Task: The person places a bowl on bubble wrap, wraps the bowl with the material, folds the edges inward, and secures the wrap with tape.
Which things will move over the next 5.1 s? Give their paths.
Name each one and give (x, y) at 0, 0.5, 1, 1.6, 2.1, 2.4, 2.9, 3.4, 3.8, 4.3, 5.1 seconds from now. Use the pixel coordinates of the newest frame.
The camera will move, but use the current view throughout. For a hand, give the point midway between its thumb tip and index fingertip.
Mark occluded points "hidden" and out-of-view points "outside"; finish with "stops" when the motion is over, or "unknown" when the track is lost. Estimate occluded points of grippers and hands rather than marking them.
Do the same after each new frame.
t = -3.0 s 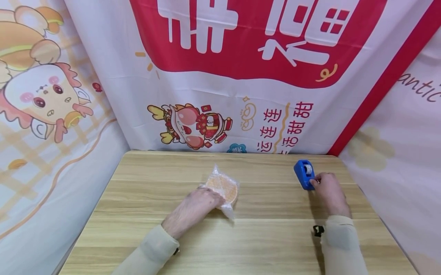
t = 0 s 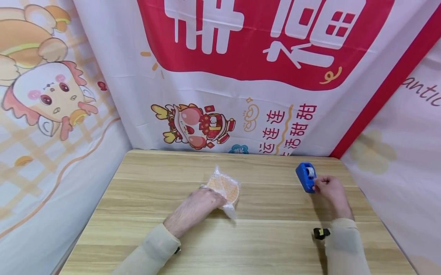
blue tape dispenser: (307, 177) (305, 177) (295, 182) stops
strip of clear tape: hidden hidden hidden (308, 183) (311, 185) (313, 187) (313, 188) (312, 188) (313, 190) (319, 184) (270, 178)
right hand: (313, 181) (312, 181) (309, 179) (311, 184) (312, 183) (316, 183) (315, 186) (309, 188) (312, 190) (320, 176) (270, 177)

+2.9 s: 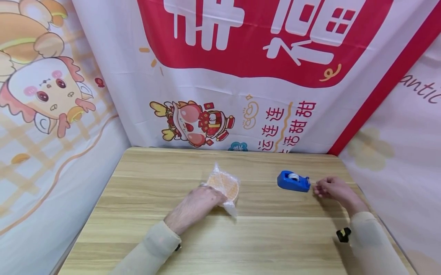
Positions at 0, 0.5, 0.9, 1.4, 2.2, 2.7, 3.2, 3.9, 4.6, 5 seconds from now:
strip of clear tape: (312, 185) (311, 185) (312, 187) (317, 181) (270, 175) (246, 179) (233, 184) (223, 188) hidden hidden
right hand: (313, 183) (307, 185) (310, 187) (318, 173) (269, 174) (249, 176) (235, 182) (225, 189) stops

